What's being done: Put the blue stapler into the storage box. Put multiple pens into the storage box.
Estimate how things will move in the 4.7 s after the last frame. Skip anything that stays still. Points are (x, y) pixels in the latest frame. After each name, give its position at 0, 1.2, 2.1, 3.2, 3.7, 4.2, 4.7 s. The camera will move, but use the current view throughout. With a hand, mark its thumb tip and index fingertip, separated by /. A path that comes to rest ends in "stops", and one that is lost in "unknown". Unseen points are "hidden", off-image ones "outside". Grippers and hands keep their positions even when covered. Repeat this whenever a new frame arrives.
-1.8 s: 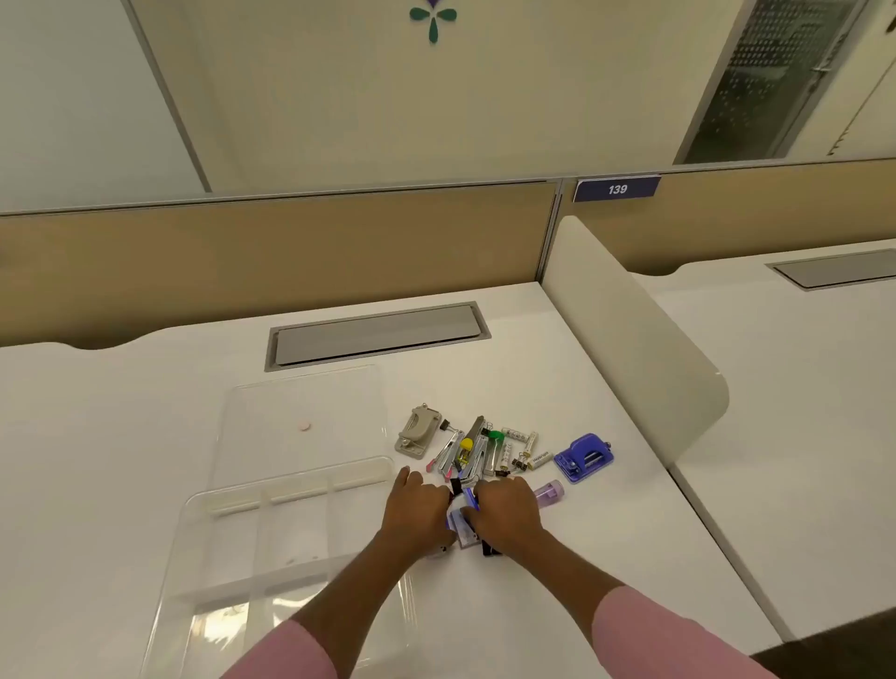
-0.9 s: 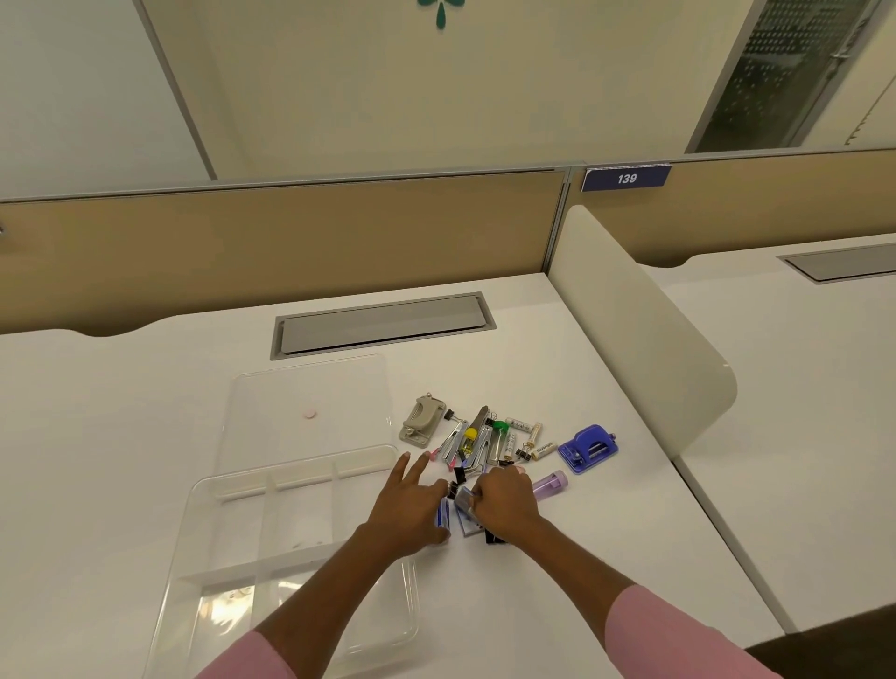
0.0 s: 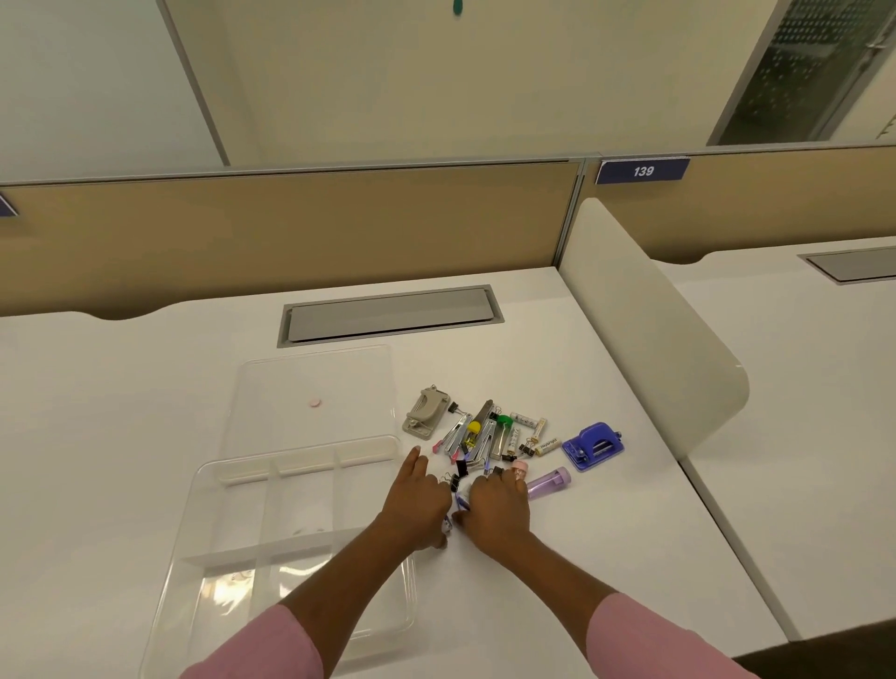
small blue staple boxes: (447, 525) (370, 466) (226, 500) (208, 510) (221, 501) stops
small blue and grey staple boxes: (463, 496) (403, 460) (270, 476) (238, 503) (242, 498) stops
left hand: (443, 537)/(431, 499) (386, 480)/(363, 437) (248, 516)/(223, 479) (226, 522)/(229, 481) (245, 498)/(251, 477) (329, 496)/(329, 475) (366, 486)/(364, 467)
right hand: (455, 508)/(478, 496) (392, 475)/(401, 468) (242, 487)/(263, 469) (203, 507)/(223, 488) (255, 482)/(268, 461) (357, 475)/(355, 463) (387, 465)/(383, 454)

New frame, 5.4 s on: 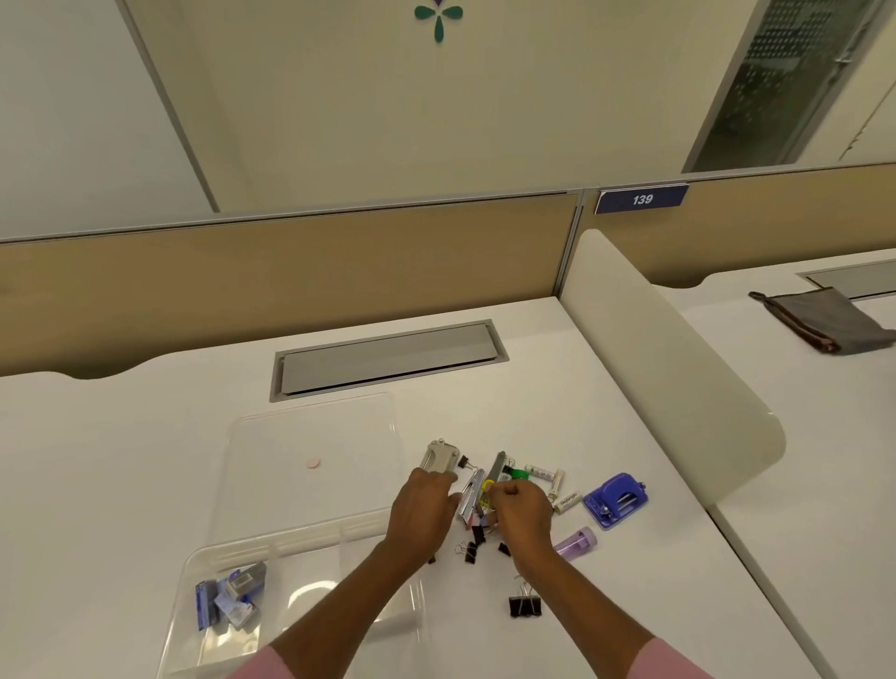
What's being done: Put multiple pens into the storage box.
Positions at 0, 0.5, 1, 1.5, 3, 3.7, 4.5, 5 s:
pink and metal stapler: (468, 496) (474, 486) (476, 481) (476, 478) (463, 468) (469, 487) (448, 502) (432, 509)
yellow and metal stapler: (493, 476) (491, 479) (492, 478) (493, 478) (476, 464) (480, 487) (458, 508) (443, 516)
left hand: (457, 490)/(454, 472) (473, 499)/(470, 483) (475, 494)/(469, 483) (479, 480)/(471, 480) (486, 441)/(478, 462) (482, 466)/(486, 479) (466, 484)/(468, 479) (452, 490)/(448, 485)
right hand: (494, 493)/(489, 503) (489, 468)/(499, 497) (485, 459)/(502, 481) (480, 463)/(503, 481) (473, 463)/(483, 469) (525, 466)/(531, 479) (495, 503)/(506, 508) (491, 501)/(498, 514)

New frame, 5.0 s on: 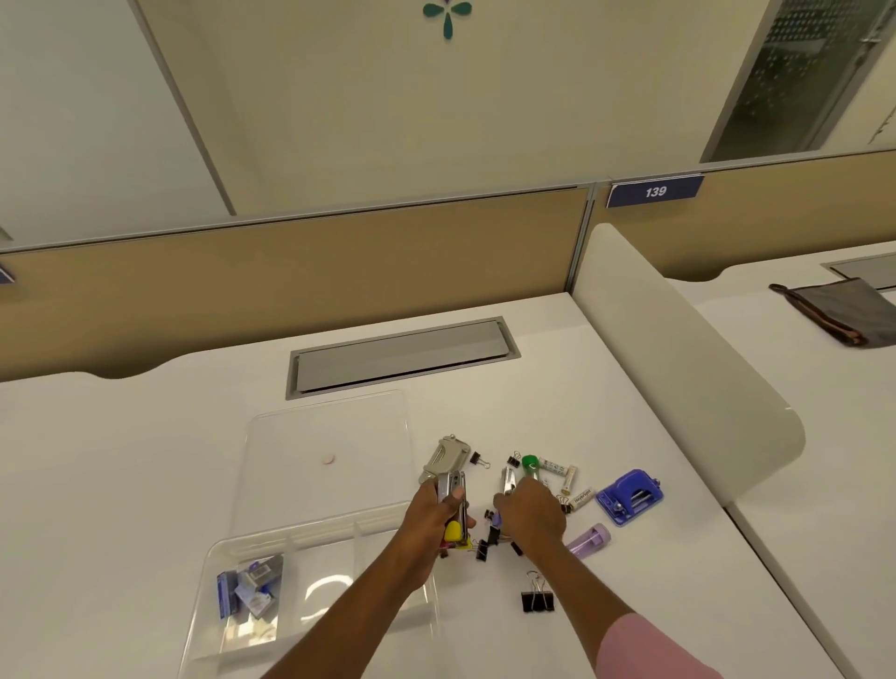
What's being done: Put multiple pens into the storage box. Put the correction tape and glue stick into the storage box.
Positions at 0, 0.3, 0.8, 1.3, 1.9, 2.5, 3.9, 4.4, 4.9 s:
pink and metal stapler: (444, 504) (407, 506) (291, 569) (194, 678) outside outside stops
yellow and metal stapler: (455, 511) (416, 514) (301, 576) outside outside outside hidden hidden hidden
blue and metal stapler: (504, 496) (462, 487) (337, 558) outside outside outside hidden hidden hidden
clear tube with pink cap: (549, 553) (549, 553) (549, 553) (549, 553) (549, 553) (549, 553) (549, 553) (550, 542) (551, 533)
left hand: (463, 485)/(459, 480) (421, 487)/(424, 486) (295, 552)/(301, 545) (191, 673)/(192, 661) outside (250, 643)/(219, 673) (536, 486)/(523, 493) (546, 476)/(526, 490) (536, 487)/(528, 497)
right hand: (503, 497)/(510, 509) (458, 484)/(455, 492) (336, 557)/(341, 558) outside outside outside (553, 521)/(566, 544) (541, 525)/(564, 544) (543, 515)/(564, 541)

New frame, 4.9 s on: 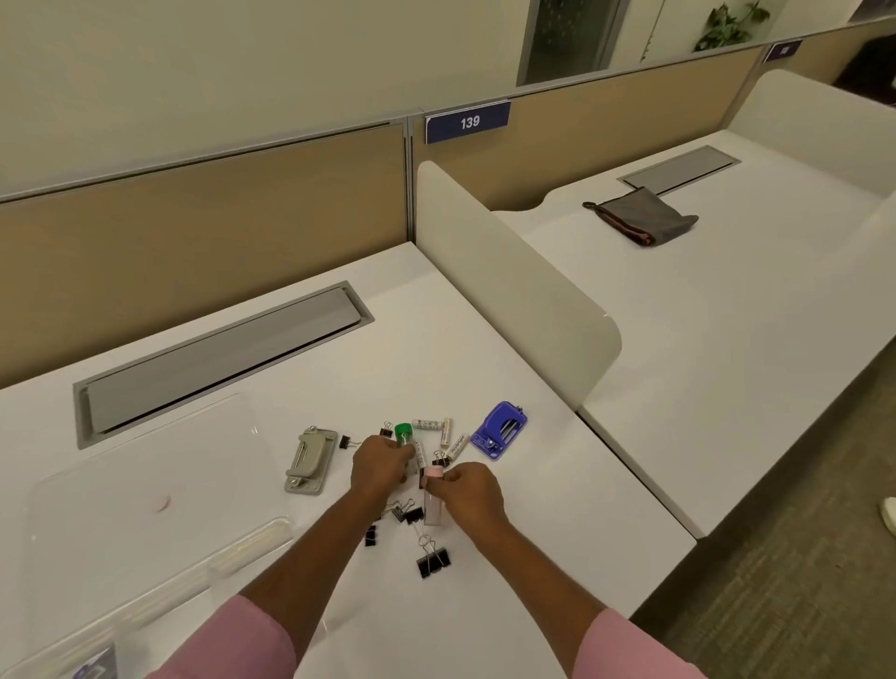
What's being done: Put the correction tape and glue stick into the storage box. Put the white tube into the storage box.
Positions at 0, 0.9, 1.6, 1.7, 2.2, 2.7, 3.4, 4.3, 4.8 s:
clear tube with green cap: (407, 444) (410, 474) (355, 497) (334, 512) (170, 631) (152, 649) (189, 658) (194, 633) (194, 633)
clear tube with pink cap: (433, 494) (478, 480) (458, 472) (449, 475) (251, 596) (185, 616) hidden hidden (209, 604)
purple tube: (470, 483) (457, 498) (454, 479) (437, 487) (236, 596) (185, 624) (155, 650) stops
left hand: (411, 452)/(406, 465) (413, 488)/(407, 482) (365, 507)/(360, 497) (342, 527)/(338, 510) (177, 636)/(153, 617) (155, 655)/(124, 629) (162, 641)/(143, 622) (311, 512)/(302, 499) (397, 456)/(387, 445)
right hand: (422, 479)/(446, 497) (459, 473)/(487, 486) (453, 475)/(469, 481) (430, 481)/(442, 481) (214, 611)/(214, 589) (160, 632)/(160, 611) (174, 627)/(180, 594) (352, 518)/(347, 506) (436, 448)/(442, 468)

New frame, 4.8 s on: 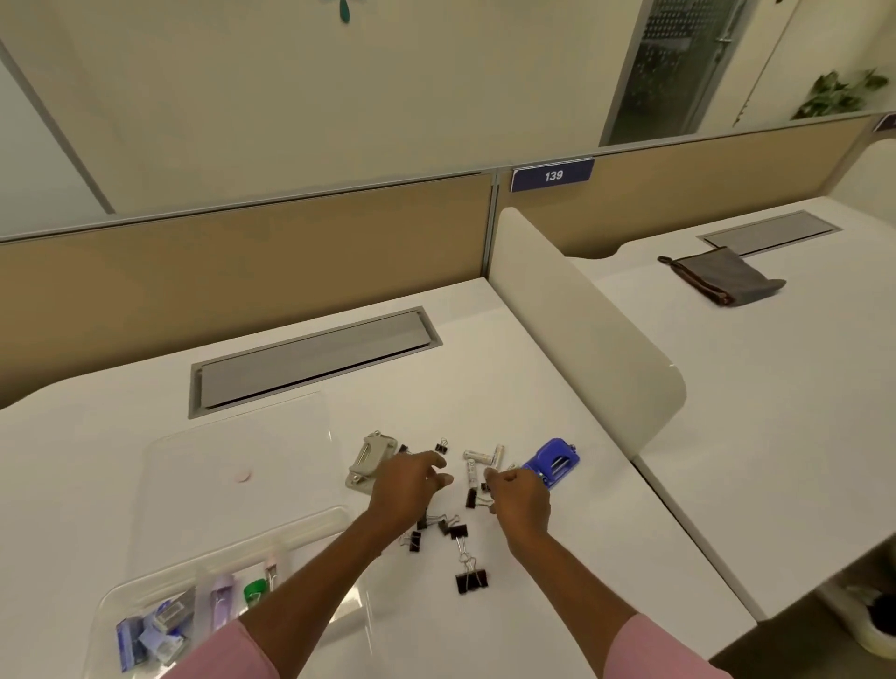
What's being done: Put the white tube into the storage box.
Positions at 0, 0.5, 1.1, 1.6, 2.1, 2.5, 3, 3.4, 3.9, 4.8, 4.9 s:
small white cylindrical batteries: (475, 465) (475, 465) (480, 465) (470, 442) (460, 462) (463, 465) (450, 441) (405, 460) (270, 542) outside outside
small white cylindrical batteries: (500, 458) (500, 458) (503, 465) (503, 455) (505, 461) (500, 453) (497, 446) (451, 450) (348, 528) outside outside
left hand: (451, 469)/(443, 458) (476, 450)/(470, 440) (483, 459)/(476, 449) (469, 435)/(461, 440) (461, 458)/(442, 467) (485, 472)/(455, 477) (465, 472)/(455, 465) (409, 475)/(403, 459) (282, 548)/(276, 539) outside outside
right hand: (488, 469)/(491, 489) (505, 462)/(517, 486) (497, 472)/(508, 484) (502, 459)/(502, 462) (496, 461)/(492, 456) (489, 449)/(501, 463) (489, 447)/(497, 460) (445, 465)/(445, 457) (333, 520)/(331, 524) outside outside

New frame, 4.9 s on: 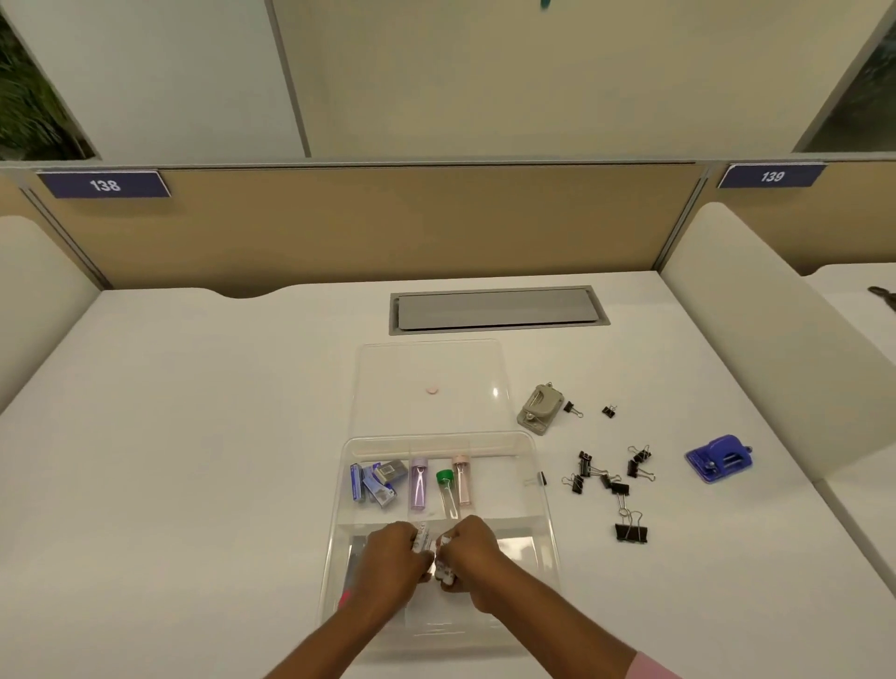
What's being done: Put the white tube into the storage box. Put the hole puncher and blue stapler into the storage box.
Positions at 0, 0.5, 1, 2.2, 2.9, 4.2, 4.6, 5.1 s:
small white cylindrical batteries: (421, 539) hidden hidden hidden hidden (451, 558) (451, 558) hidden
grey hole punch: (540, 407) (540, 407) (540, 407) (550, 397) (541, 405) (493, 459) (485, 470) (485, 465)
blue hole punch: (718, 458) (718, 458) (718, 458) (721, 453) (706, 460) (541, 458) (511, 466) (510, 466)
left hand: (427, 554)/(429, 561) (452, 558)/(442, 548) (468, 526)/(462, 513) (578, 399)/(553, 391) (556, 405)/(532, 393) (509, 433)/(483, 436) (501, 455)/(484, 453) (496, 449)/(487, 456)
right hand: (448, 559)/(440, 546) (451, 541)/(450, 539) (477, 532)/(473, 516) (691, 438)/(734, 463) (694, 443)/(735, 450) (534, 431)/(548, 418) (507, 449)/(515, 429) (507, 435)/(518, 423)

